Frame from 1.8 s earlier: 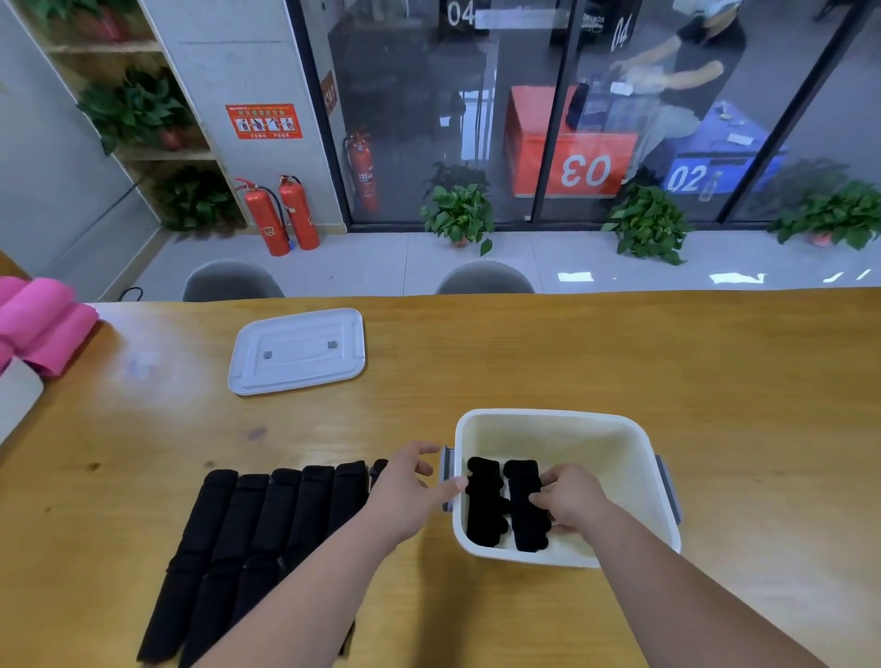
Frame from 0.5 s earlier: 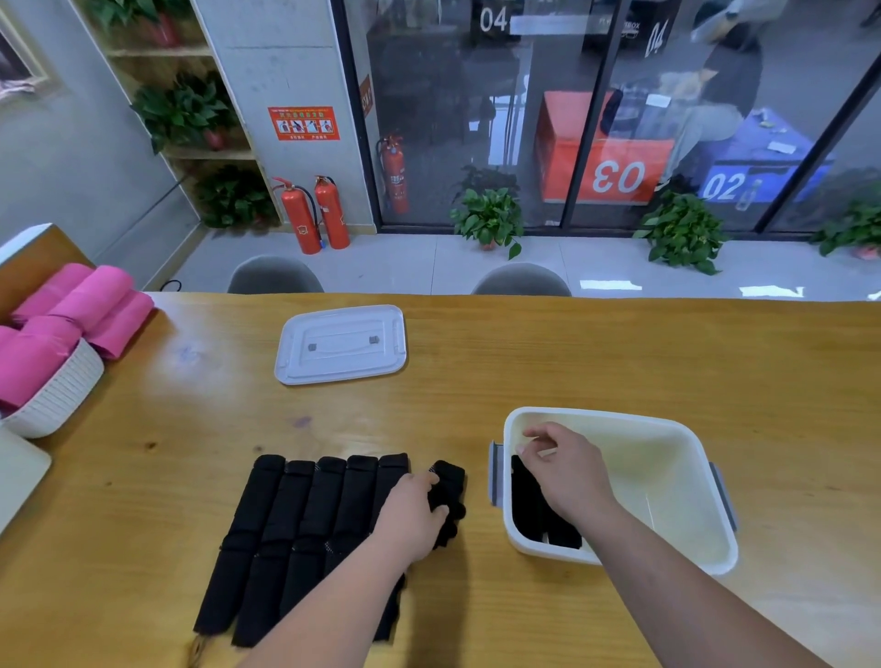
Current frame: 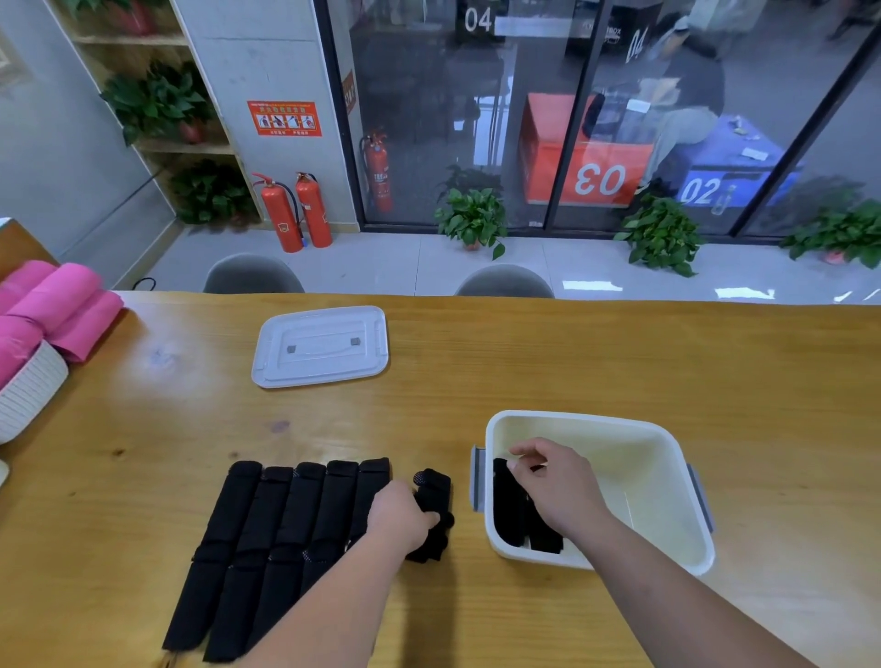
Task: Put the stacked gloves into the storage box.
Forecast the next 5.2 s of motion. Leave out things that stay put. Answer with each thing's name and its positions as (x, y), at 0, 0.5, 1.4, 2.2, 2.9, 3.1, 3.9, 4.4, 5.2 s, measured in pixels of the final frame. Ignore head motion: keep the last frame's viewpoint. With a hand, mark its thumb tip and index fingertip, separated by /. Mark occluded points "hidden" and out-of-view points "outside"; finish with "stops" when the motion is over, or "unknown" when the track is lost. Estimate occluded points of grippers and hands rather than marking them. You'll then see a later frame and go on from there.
folded black gloves: (431, 514) (434, 474) (553, 449) (584, 510) (589, 514) (582, 508) stops
folded black gloves: (370, 493) (370, 493) (370, 493) (370, 493) (370, 493) (370, 494) (370, 499) (389, 493) (405, 481)
left hand: (434, 515)/(416, 509) (443, 475)/(428, 460) (542, 449)/(538, 429) (507, 459)/(498, 437) (482, 461)/(474, 445) (464, 460)/(456, 445) (363, 508)/(350, 481) (387, 495)/(372, 476) (413, 487)/(398, 475)
right hand: (513, 460)/(510, 454) (513, 444)/(516, 434) (557, 435)/(548, 429) (585, 502)/(592, 505) (575, 479)/(592, 470) (558, 436)/(568, 420) (402, 478)/(408, 452) (409, 482)/(409, 454) (428, 458)/(423, 439)

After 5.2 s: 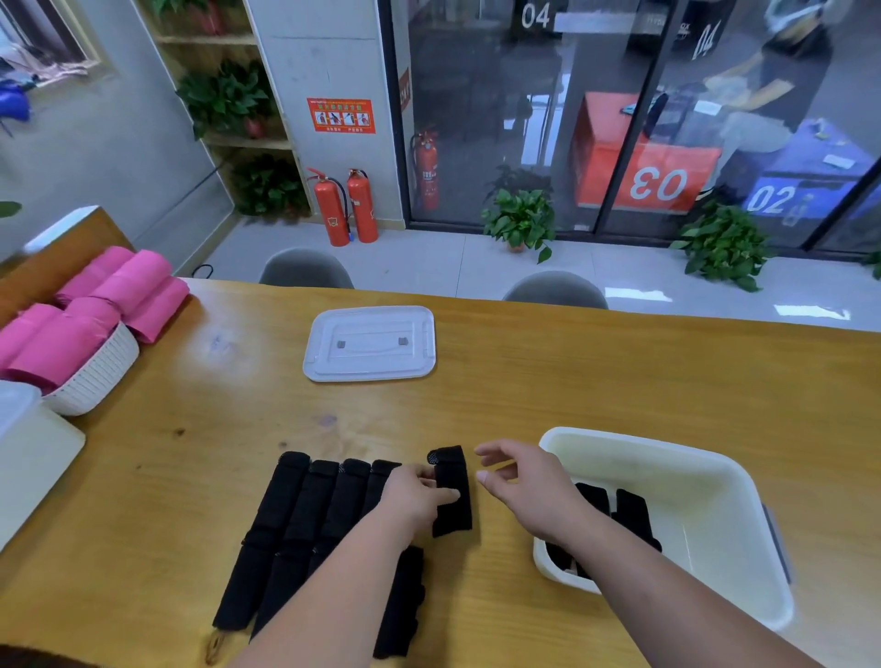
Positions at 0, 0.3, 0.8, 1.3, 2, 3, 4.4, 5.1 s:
folded black gloves: (450, 489) (468, 459) (543, 455) (694, 502) (671, 536) (678, 531) (675, 552) (675, 552)
folded black gloves: (402, 603) (402, 603) (402, 603) (402, 603) (402, 603) (402, 603) (397, 600) (441, 621)
left hand: (458, 497)/(443, 482) (470, 464)/(464, 445) (542, 461)/(535, 437) (591, 493)/(592, 463) (587, 498)/(582, 467) (585, 494)/(579, 465) (397, 581)/(385, 542) (437, 612)/(427, 582)
right hand: (480, 470)/(475, 450) (493, 439)/(499, 414) (554, 445)/(547, 428) (691, 498)/(693, 487) (691, 535)/(694, 542) (620, 550)/(645, 514) (431, 554)/(431, 518) (463, 593)/(457, 563)

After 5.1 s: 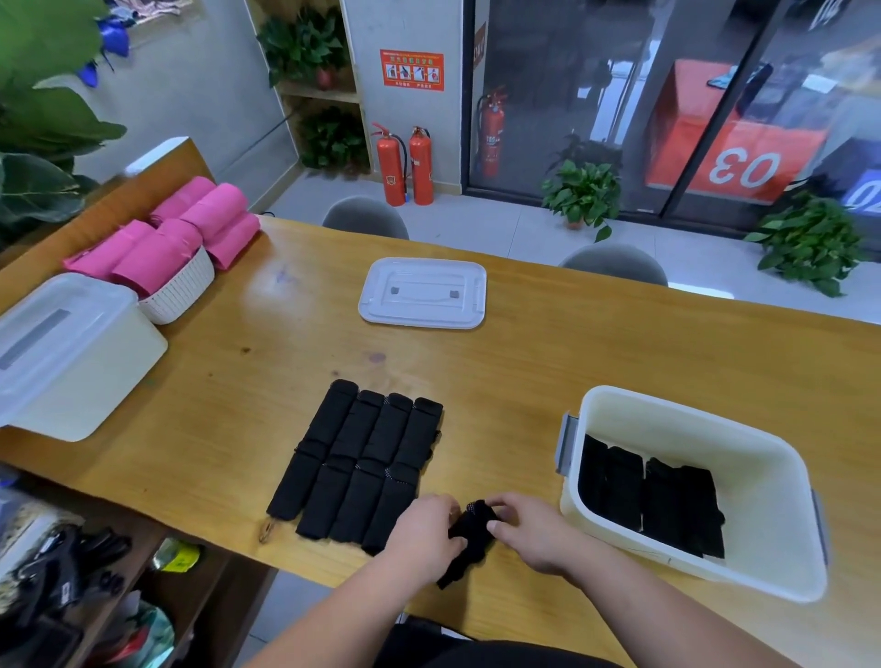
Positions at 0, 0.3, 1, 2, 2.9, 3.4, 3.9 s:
folded black gloves: (467, 543) (463, 542) (482, 431) (667, 470) (603, 472) stops
left hand: (464, 536)/(457, 510) (468, 535)/(456, 514) (477, 428)/(481, 412) (567, 449)/(552, 428) (541, 470)/(524, 450) (505, 465)/(490, 445) (434, 473)/(420, 448)
right hand: (490, 522)/(487, 497) (486, 513)/(489, 472) (493, 421)/(488, 404) (659, 457)/(658, 450) (597, 471)/(615, 463) (597, 430)/(615, 421) (503, 418)/(515, 402)

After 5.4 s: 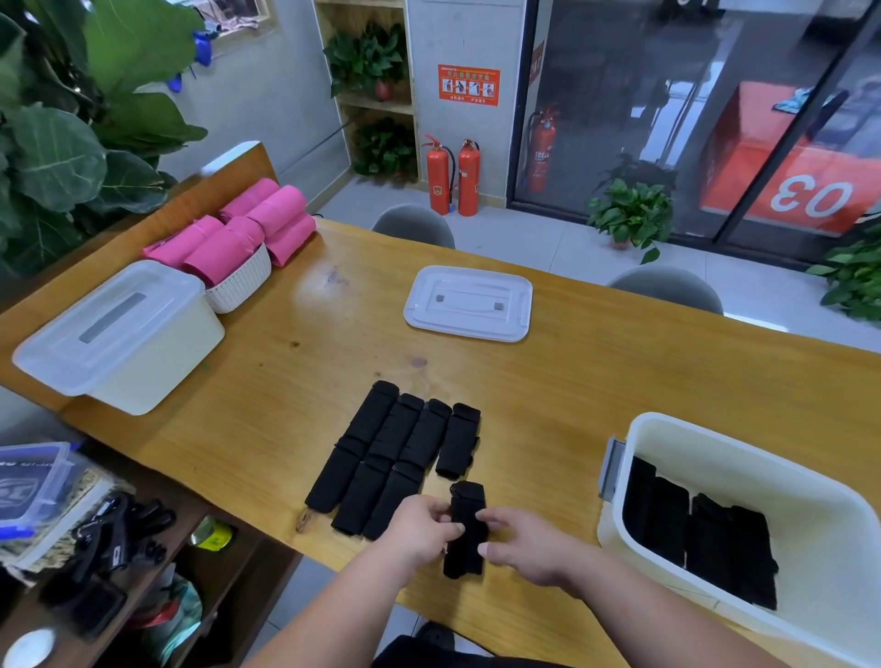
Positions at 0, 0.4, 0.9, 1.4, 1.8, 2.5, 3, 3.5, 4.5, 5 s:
folded black gloves: (465, 529) (467, 512) (502, 445) (583, 432) (699, 463) (690, 525) (670, 522) (676, 513) stops
folded black gloves: (458, 441) (458, 441) (458, 441) (458, 441) (458, 441) (458, 441) (458, 441) (458, 441) (469, 436) (489, 468)
left hand: (459, 531)/(452, 513) (467, 515)/(454, 496) (498, 444)/(502, 428) (580, 433)/(576, 415) (629, 448)/(618, 435) (627, 476)/(605, 449) (627, 477)/(602, 452) (613, 466)/(592, 445) (484, 471)/(469, 434) (478, 474)/(465, 446)
right hand: (482, 548)/(479, 511) (487, 518)/(480, 493) (519, 438)/(517, 419) (599, 428)/(595, 412) (719, 458)/(712, 443) (695, 516)/(709, 509) (671, 518)/(686, 508) (673, 482)/(693, 477) (510, 446)/(518, 434) (502, 492)/(505, 465)

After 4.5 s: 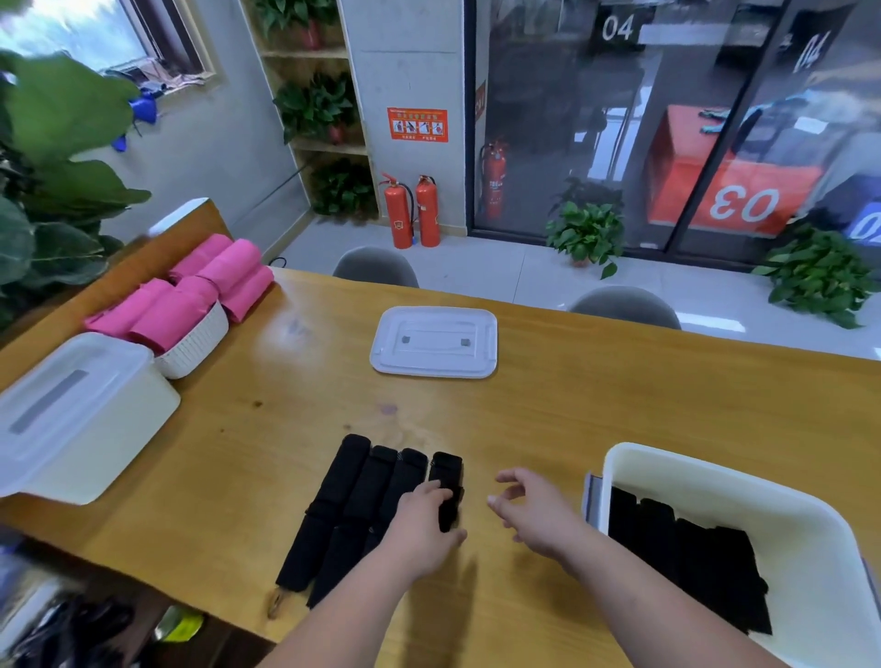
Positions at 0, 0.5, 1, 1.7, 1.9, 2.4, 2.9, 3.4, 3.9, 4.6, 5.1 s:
folded black gloves: (445, 488) (468, 518) (464, 525) (498, 474) (527, 475) (643, 489) (750, 544) (711, 570) (700, 571) stops
left hand: (464, 523)/(446, 483) (459, 526)/(443, 495) (468, 524)/(453, 509) (496, 473)/(493, 453) (526, 474)/(522, 453) (622, 487)/(609, 463) (615, 507)/(594, 483) (610, 509)/(586, 487) (611, 509)/(581, 485) (553, 495)/(537, 483) (450, 515)/(434, 490)
right hand: (487, 495)/(495, 479) (485, 542)/(486, 511) (485, 548)/(478, 516) (514, 460)/(511, 448) (541, 461)/(534, 448) (655, 478)/(643, 464) (757, 529)/(762, 521) (716, 554)/(723, 549) (702, 558)/(719, 552) (643, 474)/(652, 465) (496, 481)/(505, 462)

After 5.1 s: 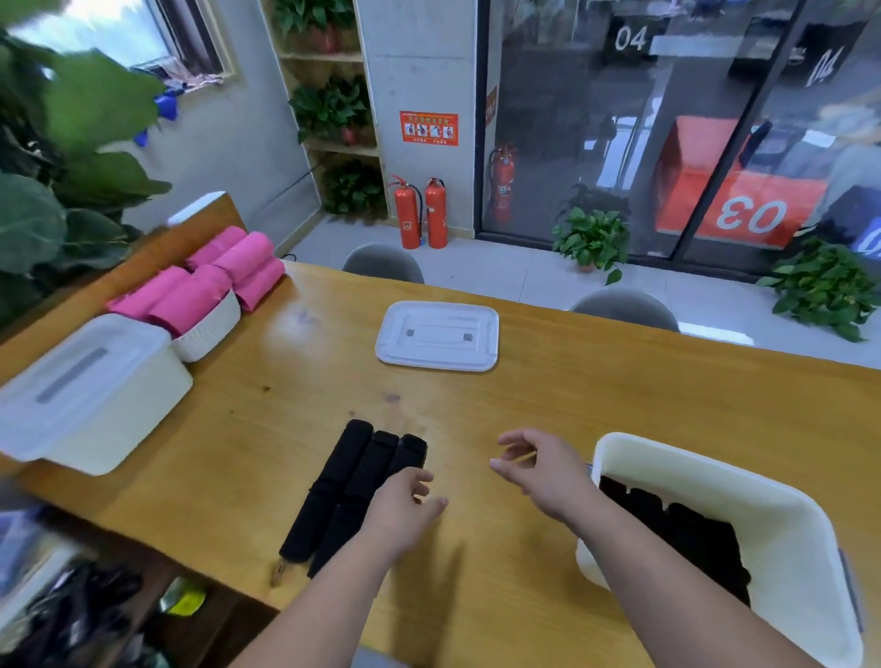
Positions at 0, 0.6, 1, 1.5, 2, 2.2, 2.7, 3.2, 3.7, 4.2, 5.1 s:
folded black gloves: (385, 535) (383, 549) (404, 559) (426, 563) (474, 493) (507, 473) (605, 467) (736, 547) (732, 564) (729, 564) (741, 548)
left hand: (446, 495)/(432, 472) (368, 549)/(364, 518) (402, 559)/(379, 537) (428, 569)/(417, 557) (474, 499)/(468, 484) (504, 479)/(507, 462) (601, 472)/(606, 458) (628, 482)/(617, 464) (624, 484)/(613, 461) (619, 481)/(610, 460) (510, 479)/(503, 466)
right hand: (491, 462)/(499, 446) (437, 532)/(443, 512) (442, 572)/(438, 540) (450, 562)/(438, 528) (484, 478)/(491, 447) (515, 459)/(514, 435) (614, 467)/(611, 447) (734, 528)/(736, 512) (740, 552)/(747, 550) (727, 557)/(752, 589) (582, 437)/(597, 415)

